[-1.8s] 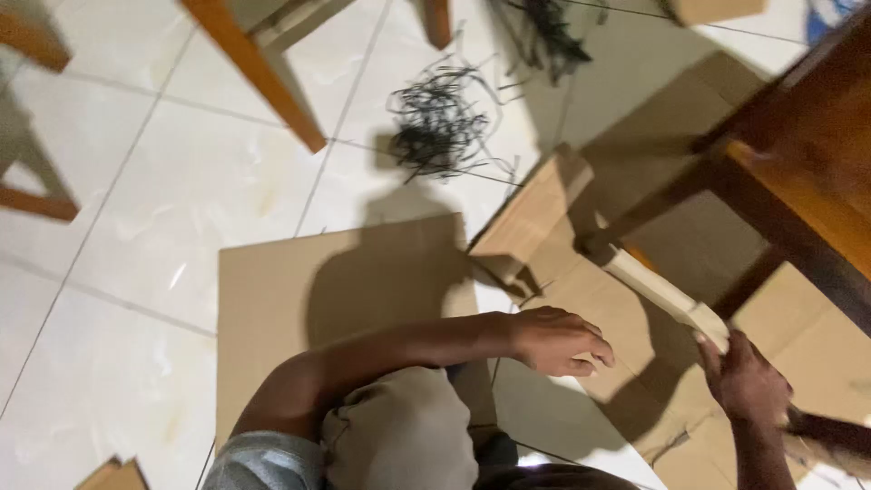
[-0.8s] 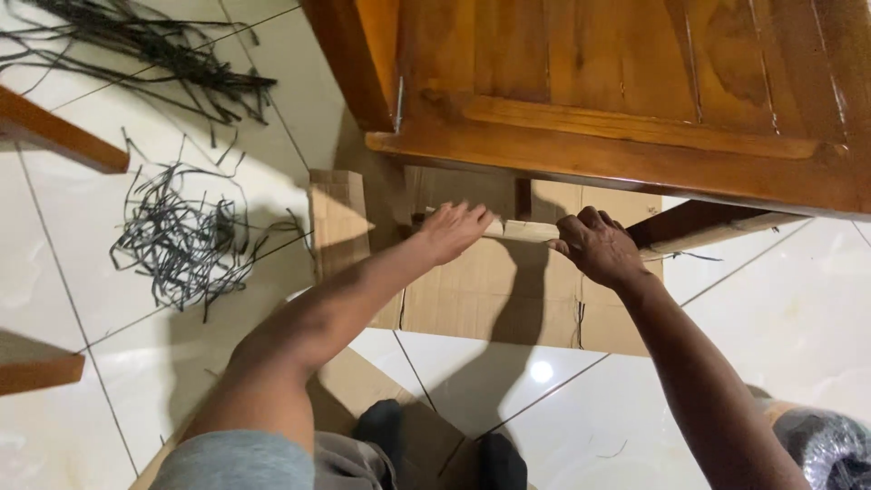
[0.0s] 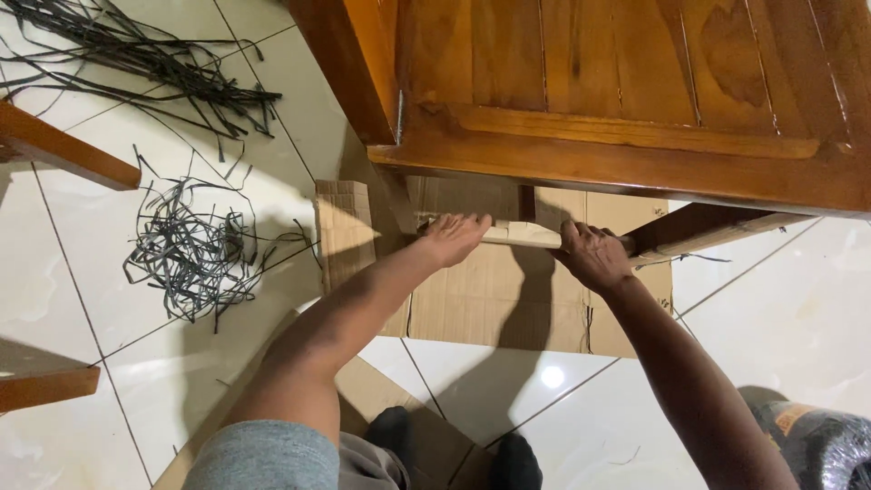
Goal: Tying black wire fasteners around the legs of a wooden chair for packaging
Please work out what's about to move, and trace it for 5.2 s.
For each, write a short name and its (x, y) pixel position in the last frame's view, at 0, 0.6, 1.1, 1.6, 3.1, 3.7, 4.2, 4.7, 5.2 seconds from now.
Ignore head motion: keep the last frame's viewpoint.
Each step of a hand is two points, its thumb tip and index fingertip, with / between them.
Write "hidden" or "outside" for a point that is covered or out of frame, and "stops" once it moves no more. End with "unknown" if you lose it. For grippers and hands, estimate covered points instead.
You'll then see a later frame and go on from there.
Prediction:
black tie string: hidden hidden hidden hidden (303, 219) (396, 276) (498, 259) (538, 270) (583, 258)
left hand: (467, 237)/(478, 224) (466, 239)/(473, 224) (462, 243)/(469, 220) (465, 250)/(476, 221) (312, 238)/(319, 233) (408, 280)/(417, 271) (483, 259)/(485, 257) (520, 239)/(523, 238) (595, 236)/(591, 223)
right hand: (559, 254)/(571, 239) (562, 254)/(568, 242) (559, 254)/(566, 239) (555, 258)/(561, 230) (509, 285)/(493, 286) (496, 294)/(492, 283) (516, 270)/(507, 279) (563, 294)/(565, 302) (584, 260)/(581, 265)

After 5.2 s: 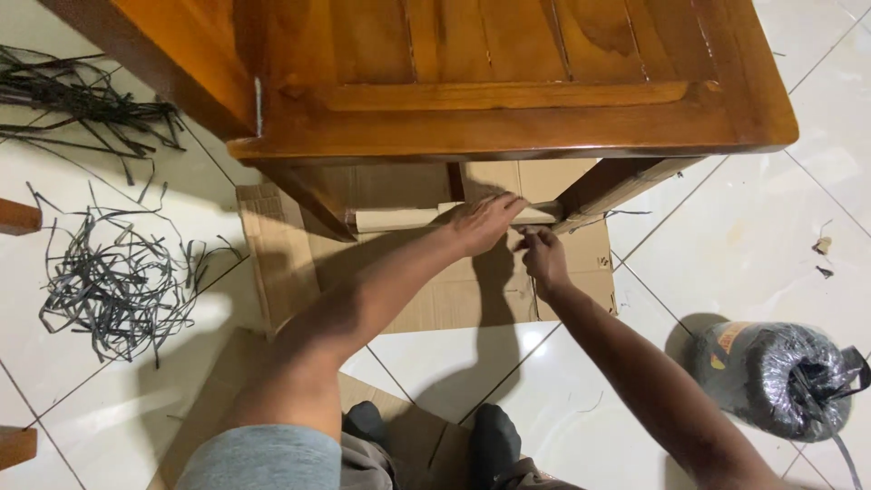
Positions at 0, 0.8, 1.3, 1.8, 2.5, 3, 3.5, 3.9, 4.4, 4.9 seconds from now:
black tie string: (521, 229) (523, 218) (528, 211) (522, 203) (521, 219) stops
left hand: (524, 205)/(523, 193) (526, 204)/(506, 216) (528, 211)/(523, 209) (520, 203)/(518, 204) (515, 218)/(527, 210) (522, 221)/(520, 216) (520, 214)/(519, 211) (521, 213)/(519, 211) (533, 215)/(529, 207) (534, 212)/(531, 208)
right hand: (525, 231)/(524, 236) (529, 221)/(533, 232) (527, 222)/(530, 244) (533, 194)/(531, 203) (531, 190)/(533, 193) (531, 242)/(525, 243) (521, 233)/(526, 227) (513, 234)/(510, 256) (522, 233)/(524, 243) (519, 231)/(529, 233)

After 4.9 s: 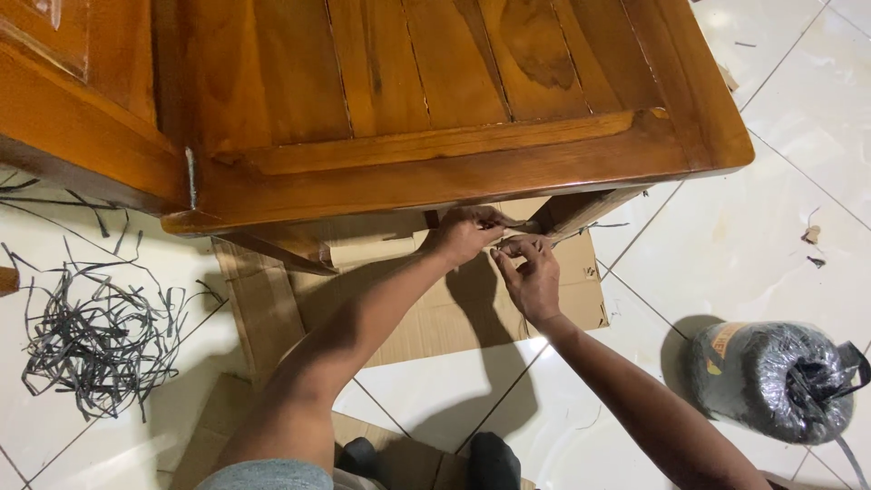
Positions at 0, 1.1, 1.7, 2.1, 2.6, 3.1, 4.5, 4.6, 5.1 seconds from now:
left hand: (509, 231)/(506, 227) (501, 233)/(504, 228) (500, 233)/(504, 230) (499, 227)/(502, 226) (498, 226)/(498, 226) (491, 221)/(489, 216) (495, 233)/(497, 229) stops
right hand: (495, 253)/(505, 254) (511, 240)/(526, 238) (509, 239)/(509, 239) (508, 241)/(508, 245) (510, 240)/(512, 243) (510, 254)/(508, 260) (502, 235)/(503, 239) stops

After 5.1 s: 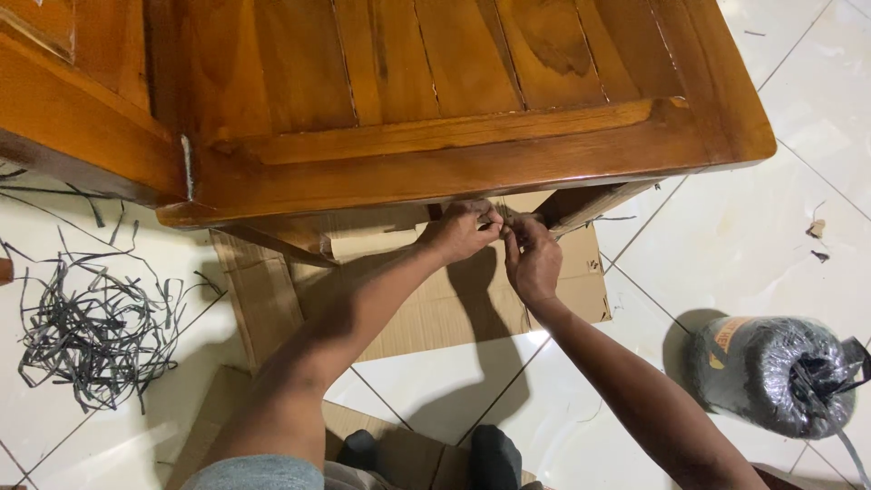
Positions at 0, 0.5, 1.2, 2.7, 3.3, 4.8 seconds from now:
left hand: (498, 228)/(496, 223) (495, 226)/(497, 222) (493, 224)/(498, 223) (488, 222)/(494, 215) (359, 308)/(372, 298) (241, 284)/(249, 273)
right hand: (503, 229)/(507, 226) (506, 232)/(502, 232) (503, 231)/(502, 228) (498, 290)/(499, 289) (457, 341)/(457, 334) (452, 337)/(460, 341)

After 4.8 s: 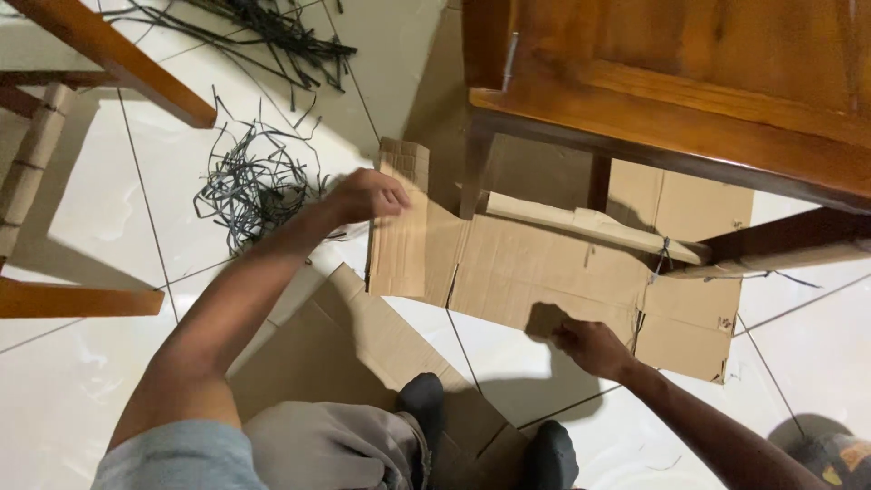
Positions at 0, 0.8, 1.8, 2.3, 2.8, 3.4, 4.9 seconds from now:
black tie string: (370, 225) (580, 259) (605, 253) (586, 269) (595, 266) (601, 253) (628, 239)
left hand: (397, 211)/(406, 205) (573, 247)/(583, 235) (601, 236)/(595, 228) (615, 230)/(598, 238) (609, 235)/(588, 245) (614, 233)/(596, 239) (611, 238)/(616, 236)
right hand: (562, 338)/(566, 345) (598, 275)/(593, 282) (610, 256)/(607, 261) (609, 254)/(608, 258) (612, 257)/(612, 261) (612, 258)/(604, 263) (664, 209)/(660, 210)

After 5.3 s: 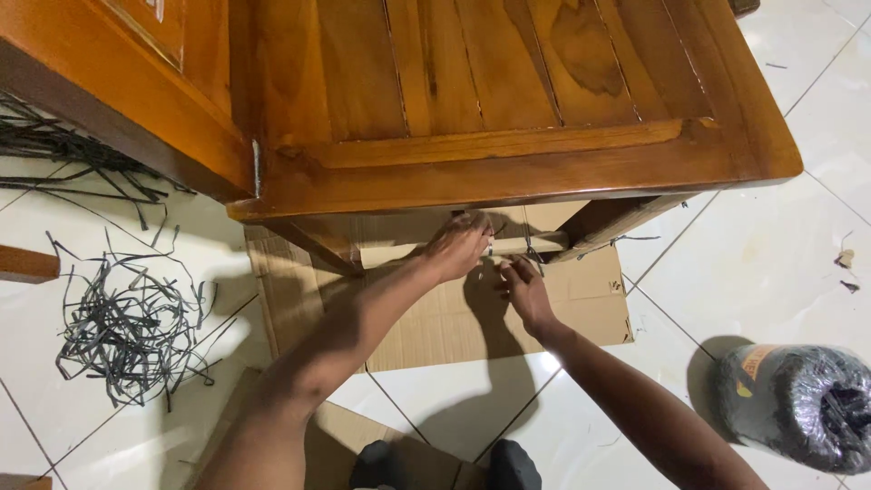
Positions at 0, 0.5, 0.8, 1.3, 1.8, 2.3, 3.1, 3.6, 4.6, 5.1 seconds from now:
left hand: (484, 238)/(483, 236) (487, 241)/(485, 240) (486, 238)/(484, 236) (482, 240)/(482, 238) (482, 234)/(484, 231) (489, 236)/(492, 235) (485, 253)/(490, 246) (489, 253)/(490, 252) (483, 242)/(489, 238) (482, 254)/(484, 252)
right hand: (501, 263)/(498, 262) (484, 261)/(482, 264) (484, 263)/(489, 260) (486, 267)/(489, 266) (492, 275)/(487, 282) (501, 262)/(496, 265) (496, 255)/(501, 261) (501, 255)/(501, 255) (492, 258)/(490, 261) (498, 254)/(496, 255)

